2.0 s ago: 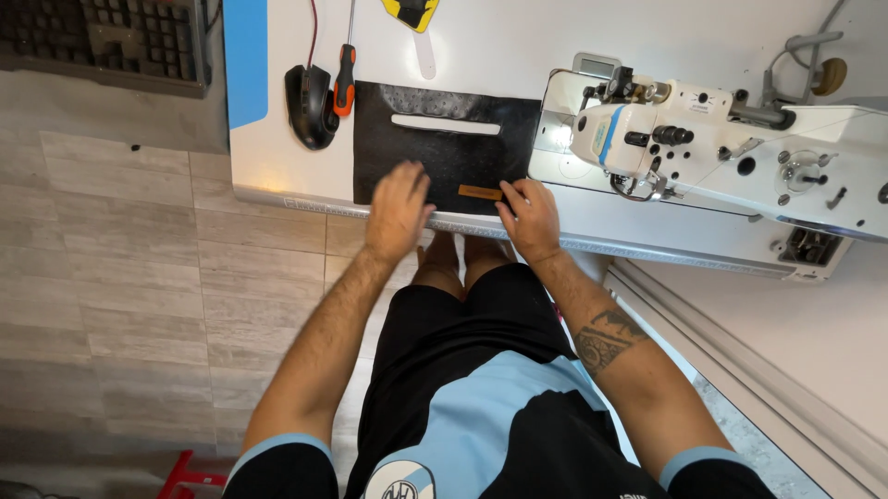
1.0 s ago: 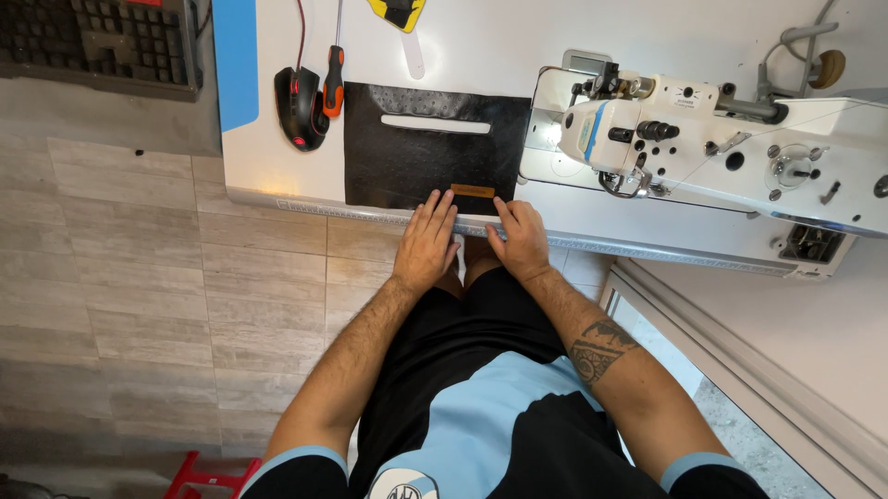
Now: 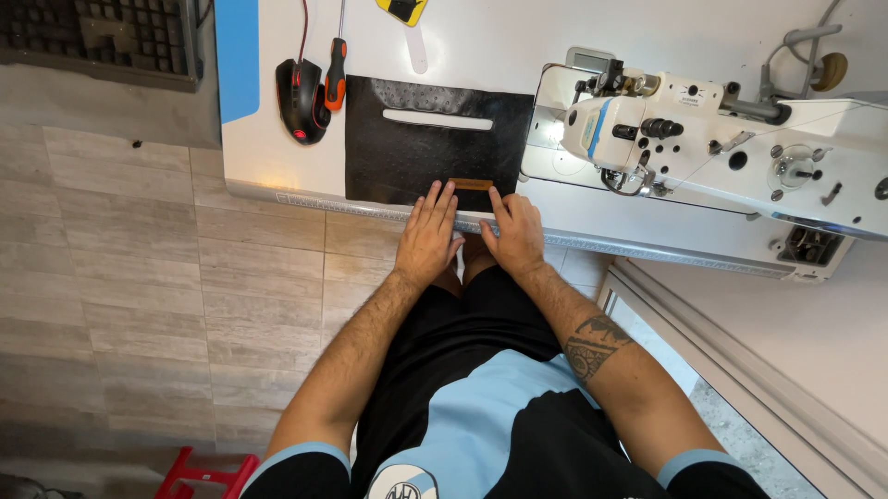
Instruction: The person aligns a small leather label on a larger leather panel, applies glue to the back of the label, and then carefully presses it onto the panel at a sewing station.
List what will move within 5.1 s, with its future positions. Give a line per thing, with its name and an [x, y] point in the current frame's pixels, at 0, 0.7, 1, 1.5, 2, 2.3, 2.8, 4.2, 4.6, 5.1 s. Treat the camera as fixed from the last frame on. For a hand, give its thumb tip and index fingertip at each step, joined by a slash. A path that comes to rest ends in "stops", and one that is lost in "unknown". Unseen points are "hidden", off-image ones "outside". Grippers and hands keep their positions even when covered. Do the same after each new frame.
left hand: [462, 238]/[456, 197] [460, 242]/[454, 198] [456, 238]/[448, 200] [417, 270]/[410, 248] [374, 375]/[382, 378] [394, 404]/[403, 404] [374, 411]/[375, 406] [253, 466]/[263, 454] outside outside
right hand: [481, 219]/[490, 188] [482, 221]/[489, 188] [482, 221]/[493, 189] [499, 244]/[504, 238] [452, 289]/[469, 279] [423, 278]/[438, 268] [299, 350]/[303, 342] [81, 484]/[80, 477] outside outside

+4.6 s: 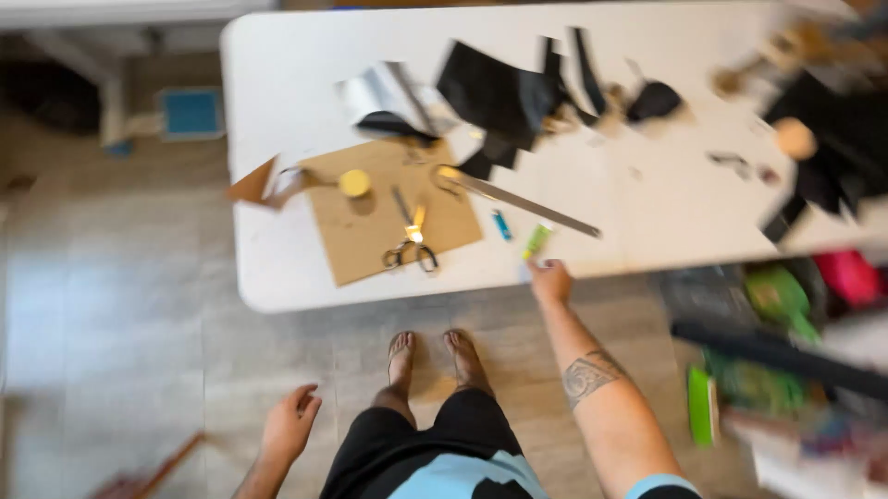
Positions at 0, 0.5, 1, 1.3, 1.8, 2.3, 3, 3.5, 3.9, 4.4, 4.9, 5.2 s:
green glue tube: [536, 243] [463, 276] outside outside outside outside outside outside outside outside outside outside
small yellow glue cap: [526, 256] [454, 294] outside outside outside outside outside outside stops
left hand: [318, 404]/[317, 393] outside outside outside outside outside outside outside outside outside outside outside
right hand: [525, 263]/[542, 265] [458, 282]/[467, 275] outside outside outside outside outside outside outside outside outside outside

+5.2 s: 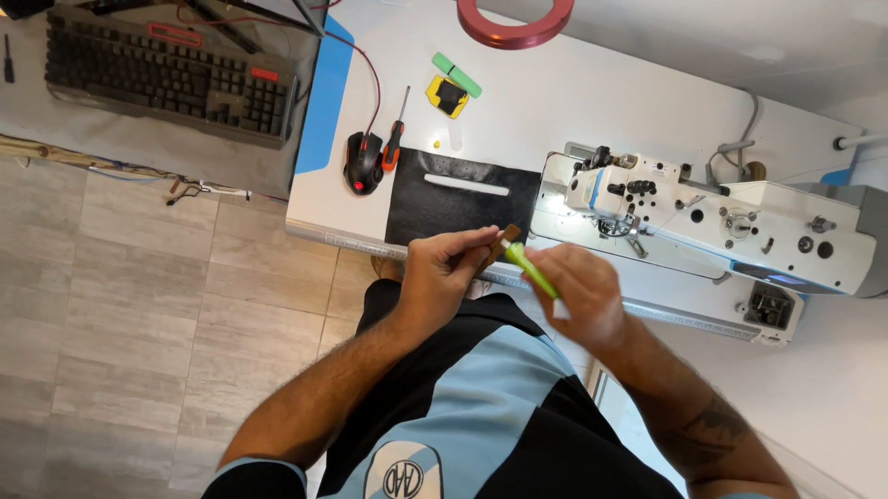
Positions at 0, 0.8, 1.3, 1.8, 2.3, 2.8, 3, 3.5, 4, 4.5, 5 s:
small brown leather label: [504, 240] [501, 245] [446, 235] [336, 193] [327, 194] stops
green glue tube: [534, 273] [524, 292] [596, 269] [525, 267] [528, 253] [571, 245] [589, 241] [560, 227] [539, 245] [529, 234] [499, 233]
small yellow glue cap: [437, 144] [437, 144] [437, 144] [437, 144] [437, 144] [459, 168] [470, 179] [507, 218] [497, 241] [486, 232] [493, 172]
left hand: [486, 247]/[496, 226] [490, 245]/[495, 223] [436, 238]/[435, 219] [334, 198]/[331, 186] [300, 198]/[305, 188] [451, 145]/[447, 149] [481, 156]/[480, 162] [503, 207]/[511, 215] [502, 226]/[498, 251] [491, 239]/[490, 233] [478, 240]/[472, 233]
right hand: [526, 272]/[519, 258] [507, 289]/[505, 278] [578, 269]/[570, 252] [536, 260]/[514, 251] [541, 254]/[518, 241] [572, 247]/[556, 234] [584, 238]/[571, 228] [547, 227]/[537, 213] [524, 244]/[516, 239] [520, 233]/[510, 236] [513, 225]/[505, 229]

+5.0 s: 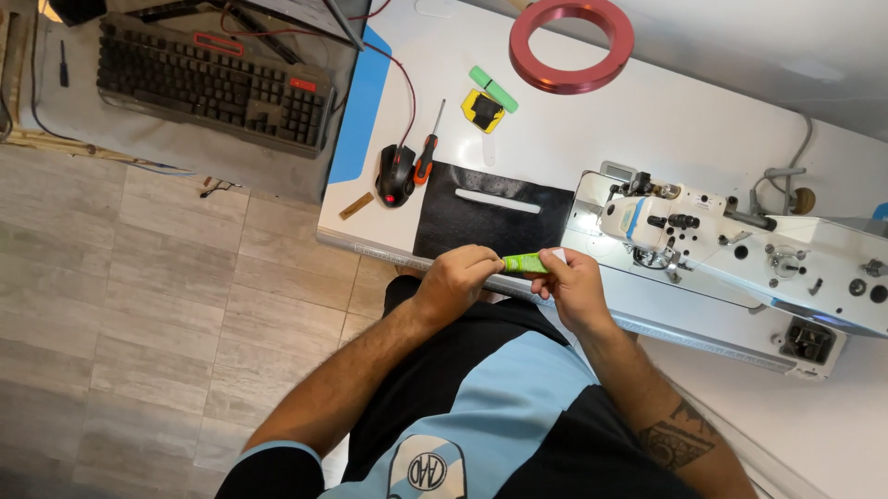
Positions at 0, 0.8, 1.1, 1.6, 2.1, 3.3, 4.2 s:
small brown leather label: [357, 205] [358, 214] [360, 214] [390, 237] [477, 288] [535, 287] [527, 268]
green glue tube: [529, 262] [541, 156] stops
small yellow glue cap: [527, 196] [534, 130] stops
left hand: [509, 271]/[503, 263] [357, 228]/[341, 211] [353, 226]/[345, 218] [381, 252]/[380, 246] [464, 302]/[470, 299] [509, 288]/[511, 283] [508, 266]/[507, 265]
right hand: [543, 252]/[535, 255] [552, 165]/[561, 170] [536, 222]/[546, 219] [484, 268]/[486, 258] [506, 278]/[499, 262] [557, 290]/[552, 289] [544, 271]/[544, 269]

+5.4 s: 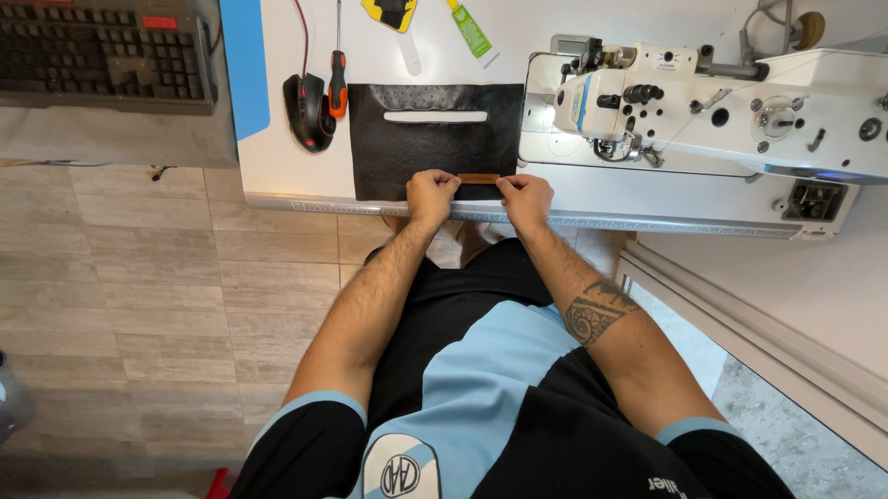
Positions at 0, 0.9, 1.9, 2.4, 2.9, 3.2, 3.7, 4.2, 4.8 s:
left hand: [456, 181]/[455, 179] [457, 184]/[455, 181] [457, 182]/[455, 180] [457, 181]/[455, 180] [456, 182]/[456, 180] [457, 181]/[455, 180] [455, 181]/[453, 181] [423, 207]/[423, 189] [454, 207]/[458, 182]
right hand: [499, 182]/[500, 180] [497, 182]/[499, 181] [498, 182]/[499, 181] [497, 182]/[499, 182] [496, 182]/[499, 182] [496, 181]/[499, 183] [496, 180]/[500, 182] [522, 205]/[523, 200] [497, 188]/[496, 172]

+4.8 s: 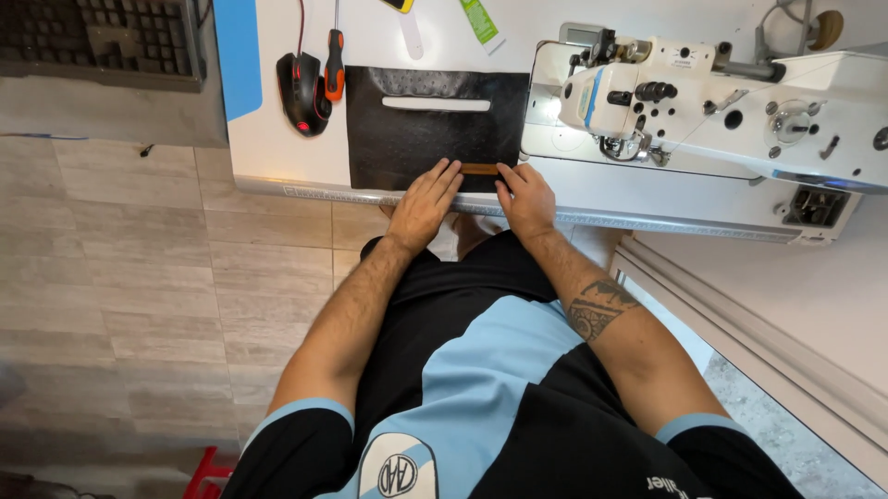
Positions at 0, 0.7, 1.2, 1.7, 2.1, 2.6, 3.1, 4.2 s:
left hand: [453, 200]/[459, 175] [447, 205]/[453, 185] [424, 206]/[408, 163] [418, 212]/[407, 163] [448, 215]/[461, 177] [438, 220]/[446, 180] [436, 224]/[455, 180] [439, 222]/[456, 179]
right hand: [498, 182]/[498, 166] [500, 211]/[500, 186] [495, 220]/[500, 184] [493, 220]/[505, 185] [484, 220]/[490, 183] [486, 230]/[503, 191] [480, 227]/[493, 203] [459, 226]/[477, 184]

